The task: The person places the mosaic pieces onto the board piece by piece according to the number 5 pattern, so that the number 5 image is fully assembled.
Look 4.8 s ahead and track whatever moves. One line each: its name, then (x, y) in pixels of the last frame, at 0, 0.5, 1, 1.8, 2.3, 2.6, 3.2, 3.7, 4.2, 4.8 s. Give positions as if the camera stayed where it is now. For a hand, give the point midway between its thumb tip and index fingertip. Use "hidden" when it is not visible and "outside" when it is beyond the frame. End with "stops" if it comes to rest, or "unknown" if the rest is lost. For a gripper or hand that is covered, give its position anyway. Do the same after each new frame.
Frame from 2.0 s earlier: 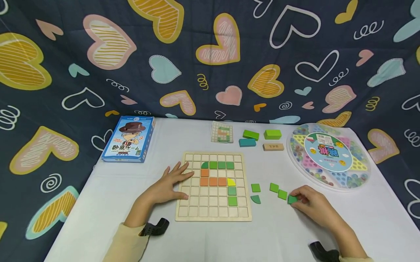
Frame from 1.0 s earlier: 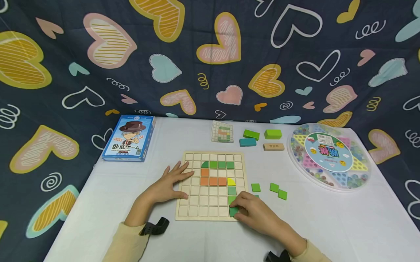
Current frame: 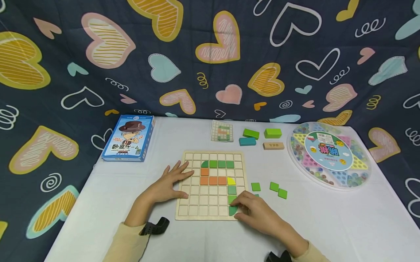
green square tile: (274, 187) (274, 187) (274, 187) (232, 209) (224, 210) stops
green square tile: (256, 187) (256, 187) (256, 187) (256, 187) (256, 187) (256, 187) (257, 187) (245, 191) (215, 210) (213, 210)
right hand: (231, 210) (268, 188) (272, 188) (230, 210) (220, 212) (224, 209) (256, 187) (244, 192) (214, 211) (230, 202)

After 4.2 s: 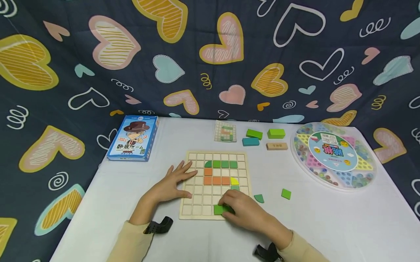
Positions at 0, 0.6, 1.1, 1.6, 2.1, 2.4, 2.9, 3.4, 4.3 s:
dark green quarter-circle tile: (259, 198) (259, 198) (259, 198) (236, 204) (208, 210) stops
right hand: (218, 210) (233, 202) (257, 199) (235, 205) (206, 211) (205, 210) (206, 210) (233, 198) (284, 193)

